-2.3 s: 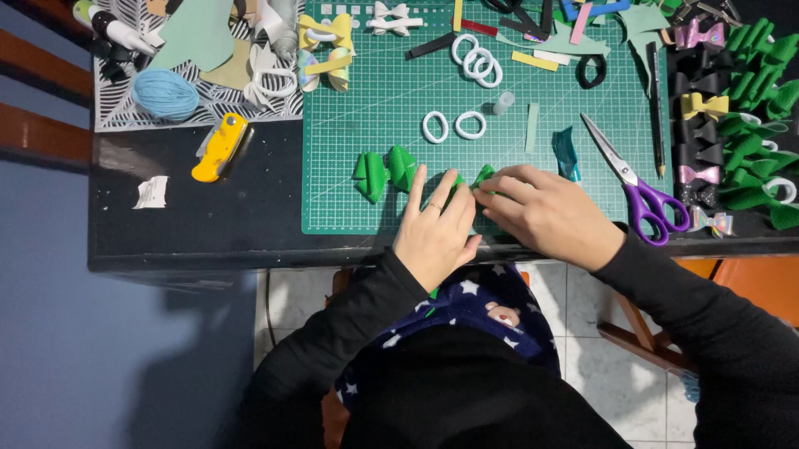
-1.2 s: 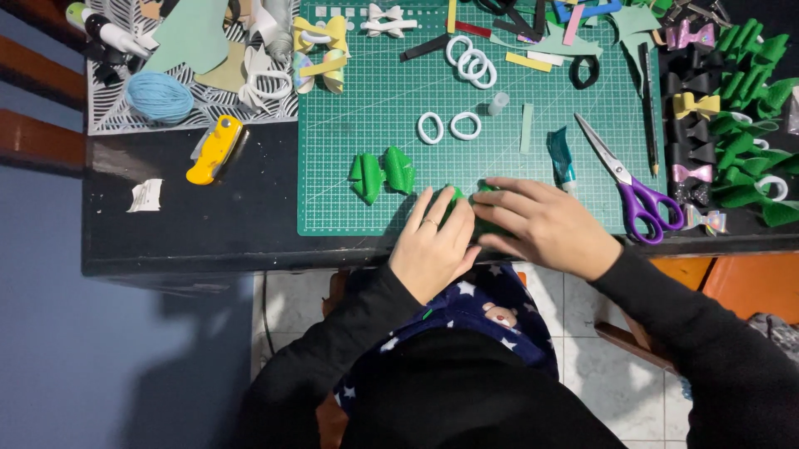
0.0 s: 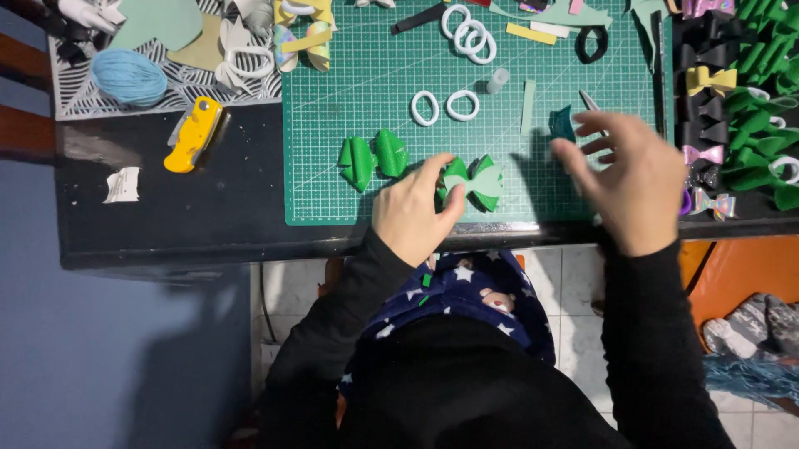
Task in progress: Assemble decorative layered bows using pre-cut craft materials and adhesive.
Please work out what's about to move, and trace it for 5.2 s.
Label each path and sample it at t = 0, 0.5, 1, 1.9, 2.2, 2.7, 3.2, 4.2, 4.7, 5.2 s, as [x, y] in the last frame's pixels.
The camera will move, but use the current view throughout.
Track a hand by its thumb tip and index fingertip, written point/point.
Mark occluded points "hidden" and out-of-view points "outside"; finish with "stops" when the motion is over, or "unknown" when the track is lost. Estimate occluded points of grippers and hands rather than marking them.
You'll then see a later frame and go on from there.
teal glue tube: [563, 127] [580, 126] [552, 138] [499, 151] [498, 151] [498, 156] [501, 158] [528, 149] [577, 133] [524, 134]
left hand: [458, 185]/[447, 155] [443, 200]/[426, 160] [519, 258]/[476, 180] [515, 251]/[479, 179] [513, 251]/[478, 179] [512, 251]/[478, 181] [512, 251]/[478, 181] [511, 250]/[478, 179] [454, 193]/[425, 155] [511, 252]/[477, 176]
right hand: [558, 141]/[576, 124] [572, 132]/[585, 136] [556, 138]/[546, 130] [489, 156]/[490, 149] [486, 156]/[489, 150] [485, 160]/[486, 156] [487, 163]/[491, 158] [525, 150]/[527, 153] [580, 127]/[588, 113] [523, 132]/[518, 130]

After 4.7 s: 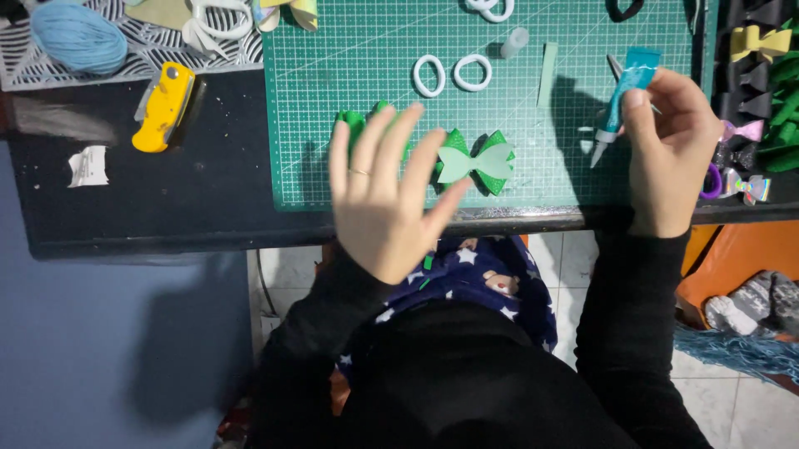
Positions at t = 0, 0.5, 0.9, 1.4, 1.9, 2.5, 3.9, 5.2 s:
teal glue tube: [623, 102] [562, 108] [524, 111] [518, 114] [516, 113] [527, 120] [600, 148] [600, 148]
white hair tie: [428, 76] [428, 76] [428, 76] [428, 76] [428, 76] [428, 76] [534, 133] [479, 160]
left hand: [468, 181]/[435, 133] [530, 249]/[498, 160] [525, 248]/[492, 160] [527, 250]/[490, 162] [527, 249]/[492, 161] [526, 248]/[492, 162] [509, 136]/[501, 115] [461, 164]/[449, 121]
right hand: [629, 96]/[641, 77] [562, 106]/[553, 100] [524, 115]/[520, 109] [511, 123]/[508, 113] [507, 124]/[509, 114] [514, 129]/[521, 123] [508, 145]/[537, 124] [482, 163]/[501, 145]

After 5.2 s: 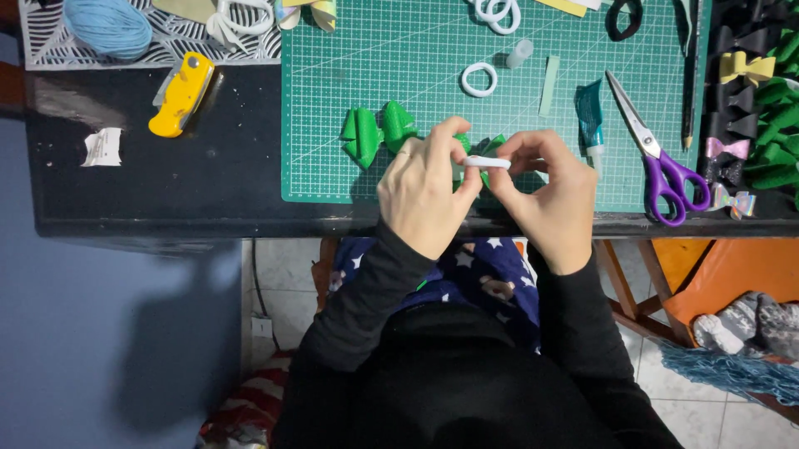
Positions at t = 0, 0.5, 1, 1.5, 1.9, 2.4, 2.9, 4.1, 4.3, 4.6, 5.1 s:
left hand: [471, 165]/[462, 123] [466, 164]/[464, 135] [465, 167]/[465, 151] [472, 171]/[478, 166] [466, 172]/[471, 164] [464, 191]/[468, 172] [464, 188]/[467, 171] [468, 199]/[465, 175] [465, 199]/[462, 176] stops
right hand: [490, 165]/[508, 148] [485, 165]/[500, 151] [482, 167]/[498, 148] [477, 170]/[500, 141] [482, 172]/[500, 144] [494, 179]/[500, 161] [503, 183]/[491, 167] [508, 216]/[490, 159] stops

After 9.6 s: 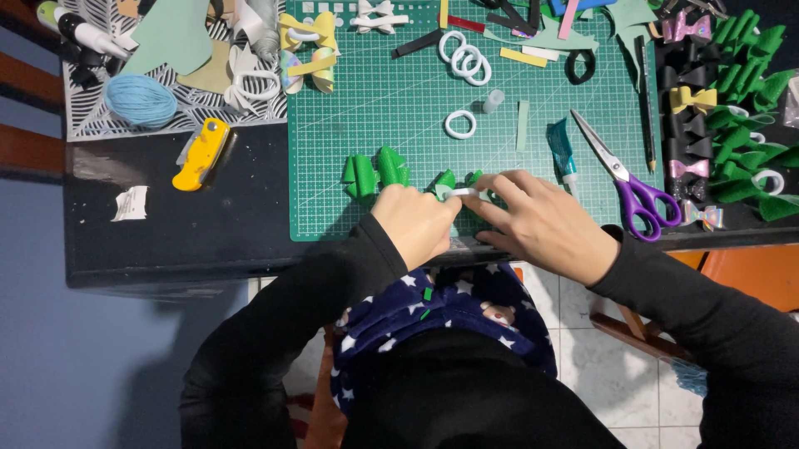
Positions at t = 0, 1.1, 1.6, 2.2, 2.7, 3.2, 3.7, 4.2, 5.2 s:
left hand: [446, 229]/[441, 211] [444, 229]/[442, 208] [443, 227]/[443, 207] [446, 226]/[440, 213] [445, 226]/[440, 211] [446, 229]/[440, 211] [450, 227]/[450, 194] [457, 216]/[452, 198] [446, 228]/[453, 195]
right hand: [482, 240]/[464, 196] [483, 237]/[464, 195] [481, 239]/[464, 195] [481, 239]/[466, 195] [484, 237]/[464, 195] [482, 236]/[465, 194] [468, 249]/[466, 194] [452, 245]/[465, 193] [458, 246]/[473, 191]

